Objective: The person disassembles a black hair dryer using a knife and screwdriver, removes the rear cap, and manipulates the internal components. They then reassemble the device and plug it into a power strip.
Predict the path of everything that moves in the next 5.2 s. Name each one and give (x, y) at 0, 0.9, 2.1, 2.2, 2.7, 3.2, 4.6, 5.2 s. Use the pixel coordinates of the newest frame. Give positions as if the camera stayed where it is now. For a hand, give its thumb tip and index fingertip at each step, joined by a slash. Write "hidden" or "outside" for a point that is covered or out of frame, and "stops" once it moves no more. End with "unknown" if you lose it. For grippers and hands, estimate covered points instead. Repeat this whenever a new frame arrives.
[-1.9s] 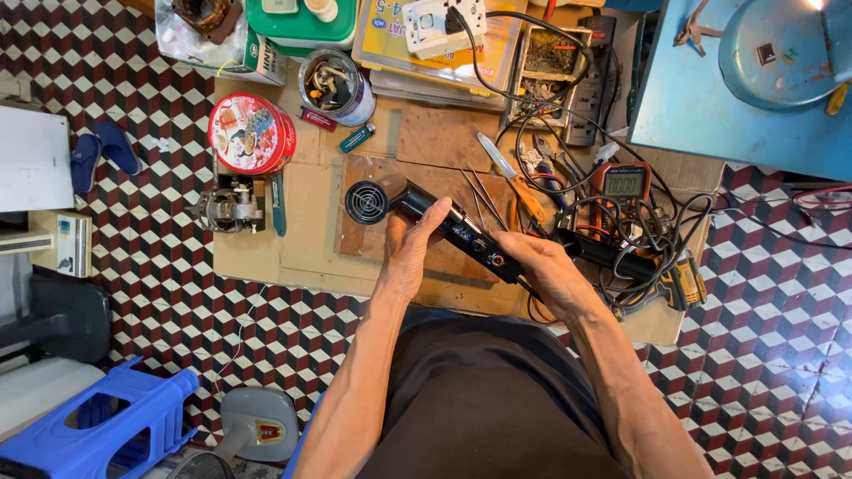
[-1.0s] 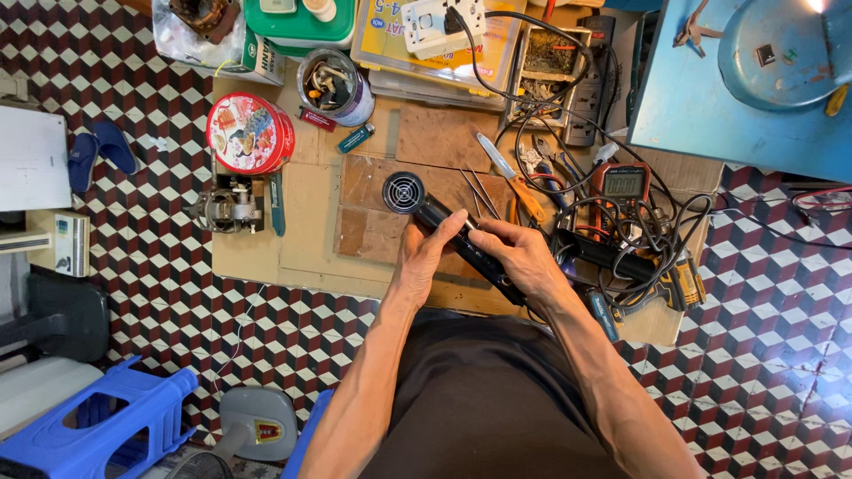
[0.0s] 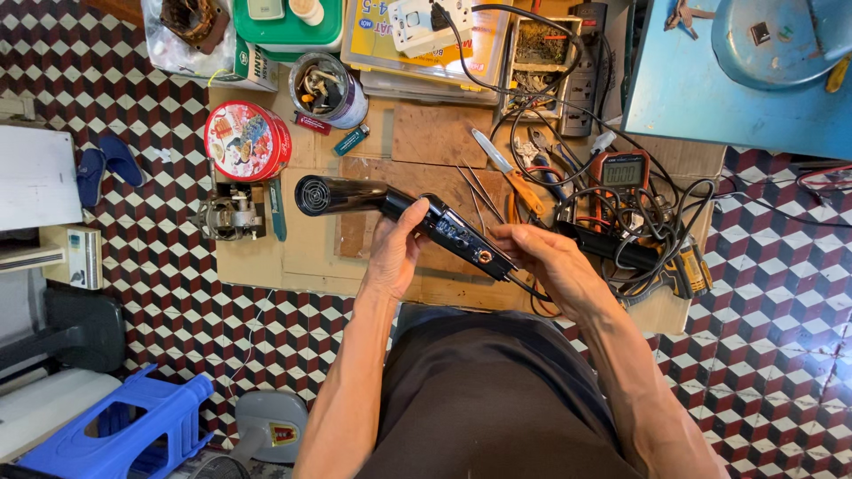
black hair dryer: (410, 213) (404, 217) (421, 215) (420, 213) (428, 214) (433, 211) (427, 214) (409, 209)
left hand: (417, 205)/(418, 201) (413, 211)/(412, 210) (434, 212)/(430, 199) (434, 212)/(429, 198) (428, 206)/(434, 197) (440, 205)/(436, 188) (432, 203)/(430, 199) (404, 199)/(409, 193)
right hand: (518, 230)/(496, 231) (520, 252)/(503, 239) (475, 235)/(468, 233) (478, 234)/(470, 231) (478, 242)/(474, 230) (488, 231)/(476, 231) (508, 226)/(492, 227) (519, 275)/(509, 254)

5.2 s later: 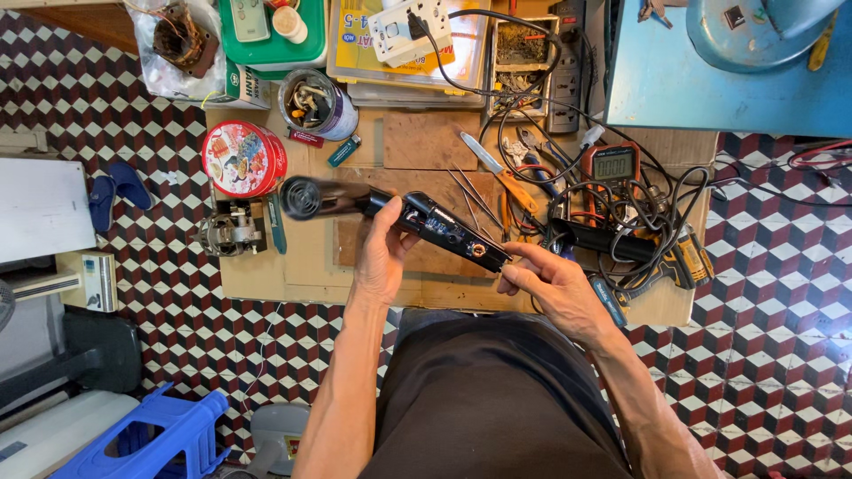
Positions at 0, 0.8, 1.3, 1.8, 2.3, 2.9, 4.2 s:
black hair dryer: (399, 213) (400, 227) (415, 224) (420, 219) (421, 216) (398, 198) (526, 184)
left hand: (393, 203)/(399, 197) (356, 190)/(379, 173) (400, 207)/(415, 201) (457, 259)/(450, 244) (438, 234)/(434, 228) (407, 195)/(416, 204) (526, 156)/(527, 123)
right hand: (511, 271)/(503, 251) (478, 287)/(469, 260) (475, 272)/(469, 255) (473, 275)/(470, 259) (474, 272)/(473, 253) (459, 244)/(459, 219) (563, 150)/(572, 132)

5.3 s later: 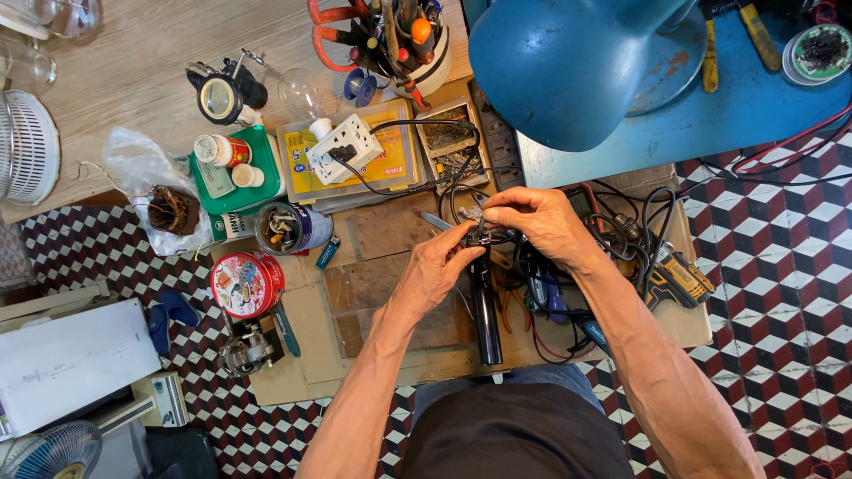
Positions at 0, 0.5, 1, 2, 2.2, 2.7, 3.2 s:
black hair dryer: (482, 286) (490, 288) (487, 283) (486, 338) (473, 350) (389, 353) (391, 365)
left hand: (481, 251)/(476, 218) (487, 254)/(480, 226) (485, 242)/(471, 223) (503, 244)/(485, 213) (495, 256)/(476, 224) (410, 281)/(399, 262) (412, 289)/(404, 273)
right hand: (491, 214)/(484, 209) (496, 218)/(490, 207) (526, 222)/(526, 204) (518, 247)/(526, 219) (509, 253)/(517, 224) (492, 290)/(493, 282) (462, 313)/(471, 306)

